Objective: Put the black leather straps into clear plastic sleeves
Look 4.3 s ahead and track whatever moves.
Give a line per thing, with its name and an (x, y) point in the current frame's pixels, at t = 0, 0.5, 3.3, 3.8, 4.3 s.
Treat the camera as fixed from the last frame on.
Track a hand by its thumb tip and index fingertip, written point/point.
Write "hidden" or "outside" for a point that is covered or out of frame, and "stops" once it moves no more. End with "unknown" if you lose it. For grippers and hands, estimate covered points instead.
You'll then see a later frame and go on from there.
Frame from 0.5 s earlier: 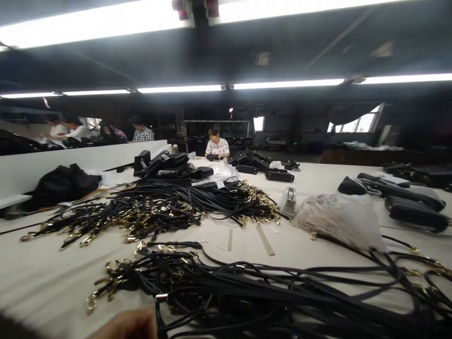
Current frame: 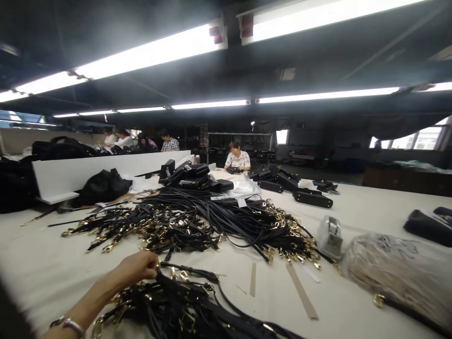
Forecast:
black strap with gold buckle: hidden hidden (222, 234) (191, 217) outside
left hand: (150, 273)/(152, 272) (223, 246)/(232, 241) (225, 246)/(224, 246) (197, 208)/(195, 215) outside

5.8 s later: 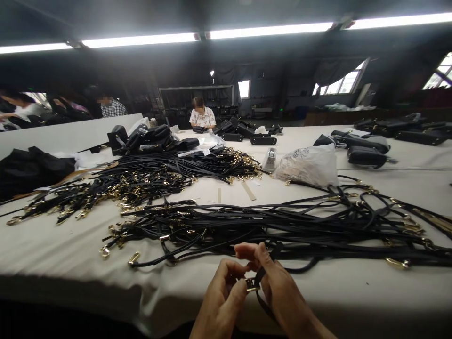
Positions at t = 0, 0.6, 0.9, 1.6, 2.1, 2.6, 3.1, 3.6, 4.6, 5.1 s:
black strap with gold buckle: (249, 284) (255, 319) (256, 304) (260, 294) (249, 292) (242, 286) (235, 286) (230, 292) (228, 287) (231, 290)
long black leather strap: (261, 294) (272, 276) (272, 273) (287, 279) (240, 281) (231, 264) (254, 298) (250, 307) (244, 275) (243, 270)
left hand: (248, 280)/(246, 280) (266, 303)/(271, 325) (264, 299)/(266, 320) (265, 290)/(262, 280) (267, 305)/(265, 272) (254, 296)/(256, 281) (240, 296)/(237, 285) (238, 312)/(235, 288) (229, 290)/(226, 276) (223, 284)/(222, 300)
right hand: (261, 244)/(239, 251) (285, 232)/(259, 233) (266, 274)/(263, 280) (269, 290)/(264, 286) (254, 277)/(246, 262) (232, 255)/(217, 257) (251, 283)/(263, 285) (240, 291)/(251, 297) (237, 297)/(240, 284) (242, 294)/(239, 286)

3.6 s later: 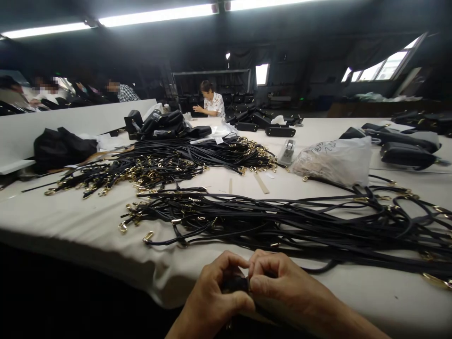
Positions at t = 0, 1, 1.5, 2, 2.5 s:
black strap with gold buckle: (240, 283) (239, 278) (242, 282) (245, 289) (224, 296)
long black leather strap: (261, 301) (256, 268) (255, 264) (272, 280) (236, 302)
left hand: (248, 304)/(245, 279) (240, 282)/(236, 267) (235, 275)/(231, 290) (212, 299)/(204, 309) (229, 304)/(215, 296)
right hand: (251, 284)/(263, 292) (248, 290)/(251, 277) (254, 288)/(250, 279) (272, 271)/(265, 261) (233, 298)/(255, 312)

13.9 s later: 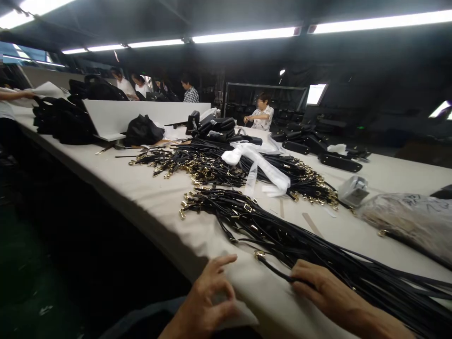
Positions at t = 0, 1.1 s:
black leather strap with gold clasps: (286, 275) (266, 279)
small clear plastic sleeve: (239, 315) (219, 321)
left hand: (240, 306)/(231, 305) (226, 306)/(219, 316)
right hand: (292, 283)/(290, 291) (257, 286)/(254, 300)

